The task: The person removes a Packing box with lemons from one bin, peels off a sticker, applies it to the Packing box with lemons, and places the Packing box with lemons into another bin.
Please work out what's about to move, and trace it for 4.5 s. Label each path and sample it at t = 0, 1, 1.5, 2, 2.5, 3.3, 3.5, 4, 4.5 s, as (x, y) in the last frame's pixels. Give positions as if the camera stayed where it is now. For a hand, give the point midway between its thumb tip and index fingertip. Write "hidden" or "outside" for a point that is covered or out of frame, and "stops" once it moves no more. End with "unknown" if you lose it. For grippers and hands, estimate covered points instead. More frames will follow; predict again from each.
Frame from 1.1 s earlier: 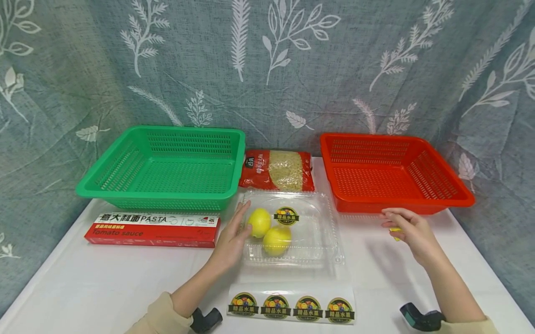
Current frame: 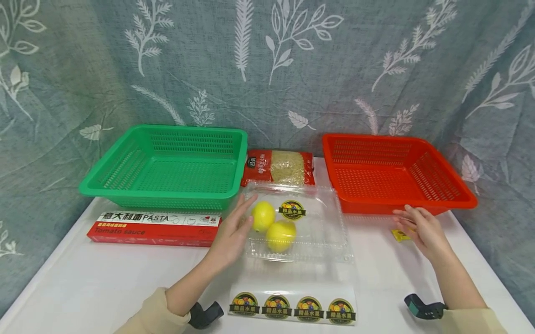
clear plastic box with lemons: (294, 223) (302, 211) (316, 189) (346, 169) (372, 155) (386, 160) (388, 165) (384, 170) (381, 173)
left hand: (244, 204) (248, 189) (264, 170) (293, 152) (321, 140) (338, 147) (341, 151) (345, 158) (345, 161)
right hand: (390, 205) (400, 198) (400, 197) (398, 194) (401, 198) stops

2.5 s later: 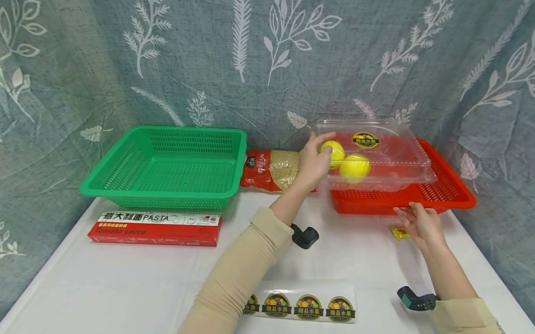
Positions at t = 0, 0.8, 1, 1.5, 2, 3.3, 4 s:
clear plastic box with lemons: (370, 155) (384, 160) (386, 164) (382, 170) stops
left hand: (320, 141) (337, 147) (339, 152) (344, 158) (344, 161) (350, 172) (349, 176)

